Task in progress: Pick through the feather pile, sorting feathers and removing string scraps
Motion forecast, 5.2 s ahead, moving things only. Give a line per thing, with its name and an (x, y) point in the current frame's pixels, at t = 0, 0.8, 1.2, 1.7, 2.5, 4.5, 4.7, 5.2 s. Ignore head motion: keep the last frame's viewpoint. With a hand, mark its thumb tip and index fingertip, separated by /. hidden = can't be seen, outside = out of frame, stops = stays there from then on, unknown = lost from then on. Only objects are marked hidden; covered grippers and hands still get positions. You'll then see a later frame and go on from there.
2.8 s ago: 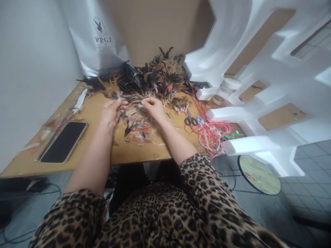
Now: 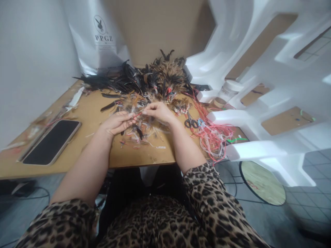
small brown feather bundle: (129, 105) (130, 104) (132, 103) (137, 109) (146, 106) (146, 101) (145, 99) (146, 105)
left hand: (134, 115)/(134, 116) (134, 115)/(136, 114) (135, 113)/(136, 114) (140, 122)/(138, 125) (141, 118)/(140, 121) (140, 113)/(142, 113) (142, 113)/(143, 111) (137, 111)/(137, 111)

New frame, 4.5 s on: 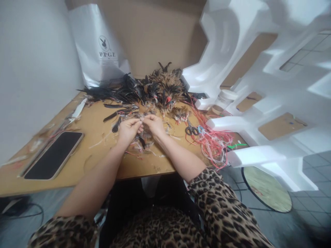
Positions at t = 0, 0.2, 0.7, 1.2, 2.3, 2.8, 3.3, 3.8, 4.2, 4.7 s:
small brown feather bundle: (148, 111) (147, 109) (148, 115) (147, 115) (143, 121) (141, 123) (141, 124) (140, 129) stops
left hand: (143, 122)/(144, 122) (144, 123)/(145, 120) (140, 121)/(139, 121) (141, 122)/(141, 122) (143, 126)/(141, 125) stops
right hand: (140, 117)/(144, 119) (142, 116)/(147, 119) (142, 119)/(148, 121) (140, 121)/(147, 123) (148, 125)/(149, 128) (147, 130)/(146, 130) (147, 127)/(146, 130) (143, 124)/(143, 126) (142, 122)/(140, 124) (142, 126)/(139, 125)

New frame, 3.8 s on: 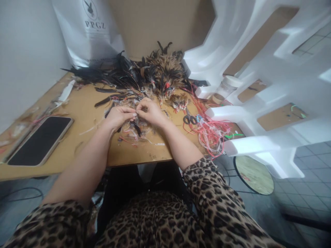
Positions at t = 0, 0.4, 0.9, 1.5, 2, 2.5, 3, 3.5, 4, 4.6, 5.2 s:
small brown feather bundle: (136, 116) (136, 116) (136, 116) (137, 115) (135, 116) (135, 116) (135, 115) (135, 115) (135, 115) (134, 113) (136, 104)
left hand: (137, 116)/(137, 112) (138, 115)/(136, 113) (137, 114)/(135, 112) (136, 113)/(134, 112) (134, 114)/(132, 111) (137, 115)/(134, 110) (136, 113)/(135, 109) (135, 113)/(136, 109) (133, 112)/(135, 110) (133, 111)/(134, 110) (134, 109)/(131, 108)
right hand: (138, 111)/(138, 113) (137, 108)/(135, 110) (137, 112)/(134, 112) (138, 110)/(138, 112) (137, 112)/(137, 115) (139, 112)/(134, 112) (138, 112)/(135, 111) (138, 112)/(135, 112) (138, 111)/(136, 112) (138, 110)/(136, 111) (143, 102)/(141, 103)

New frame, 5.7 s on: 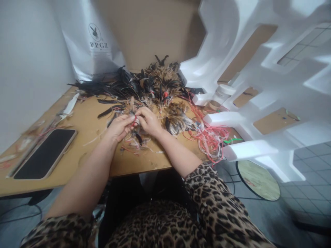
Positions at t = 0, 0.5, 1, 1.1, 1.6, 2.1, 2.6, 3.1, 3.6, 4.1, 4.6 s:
small brown feather bundle: (130, 110) (130, 110) (133, 110) (133, 110) (132, 109) (127, 109) (128, 108) (172, 88) (181, 107) hidden hidden
handful of brown and white feathers: (178, 123) (178, 123) (178, 123) (178, 123) (178, 123) (178, 123) (178, 123) (178, 123) (178, 123) (175, 123) (172, 123)
thin red string: (136, 120) (136, 121) (137, 119) (136, 119) (135, 119) (134, 119) (134, 118) (175, 100) hidden hidden hidden
left hand: (136, 118)/(134, 119) (138, 119)/(134, 120) (138, 119)/(134, 119) (137, 120)/(134, 120) (136, 118)/(133, 118) (135, 117)/(131, 119) (134, 116)/(132, 117) (132, 114)/(132, 112) stops
right hand: (139, 116)/(137, 118) (135, 116)/(139, 117) (136, 113)/(140, 116) (135, 114)/(140, 117) (136, 113)/(138, 116) (135, 118)/(136, 118) (134, 119)/(135, 118) (176, 97)/(175, 100) (191, 111)/(189, 113) (171, 125)/(184, 110) (175, 127)/(173, 117)

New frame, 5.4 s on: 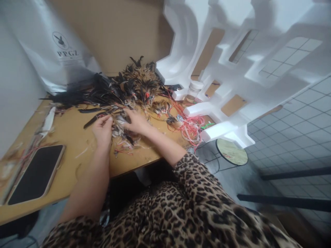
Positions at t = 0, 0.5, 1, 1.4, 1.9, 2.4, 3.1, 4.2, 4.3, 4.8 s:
loose brown feather: hidden hidden (173, 118) (163, 117) (130, 107) hidden hidden hidden hidden hidden
left hand: (112, 118)/(110, 117) (112, 118)/(111, 117) (110, 118)/(109, 117) (110, 118)/(109, 117) (110, 118)/(108, 117) (107, 118)/(106, 116) (105, 118)/(105, 116) (105, 118)/(105, 116) (106, 118)/(106, 116) (122, 127)/(123, 124)
right hand: (124, 124)/(124, 110) (181, 122)/(181, 122) (172, 116)/(177, 118) (165, 120)/(168, 119) (133, 112)/(135, 113) (148, 121)/(149, 121) (147, 110)/(147, 112) (126, 118)/(125, 120) (129, 117)/(128, 119) (133, 121)/(134, 119)

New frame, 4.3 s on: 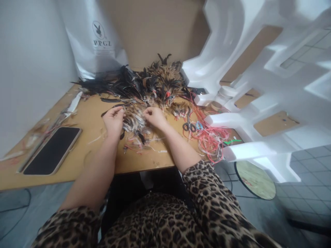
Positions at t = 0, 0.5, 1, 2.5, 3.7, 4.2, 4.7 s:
fluffy white and tan feather: hidden (134, 123) (128, 115) (113, 104) (119, 102) (115, 101) (114, 101)
left hand: (123, 110)/(123, 108) (136, 122)/(138, 120) (128, 114)/(129, 112) (121, 110)/(119, 110) (127, 109)/(124, 110) (124, 109)/(122, 110) (122, 109)/(119, 108)
right hand: (145, 114)/(144, 115) (148, 118)/(149, 117) (151, 111)/(150, 114) (140, 112)/(139, 112) (154, 120)/(157, 120) (147, 113)/(146, 114) (138, 116)/(136, 116)

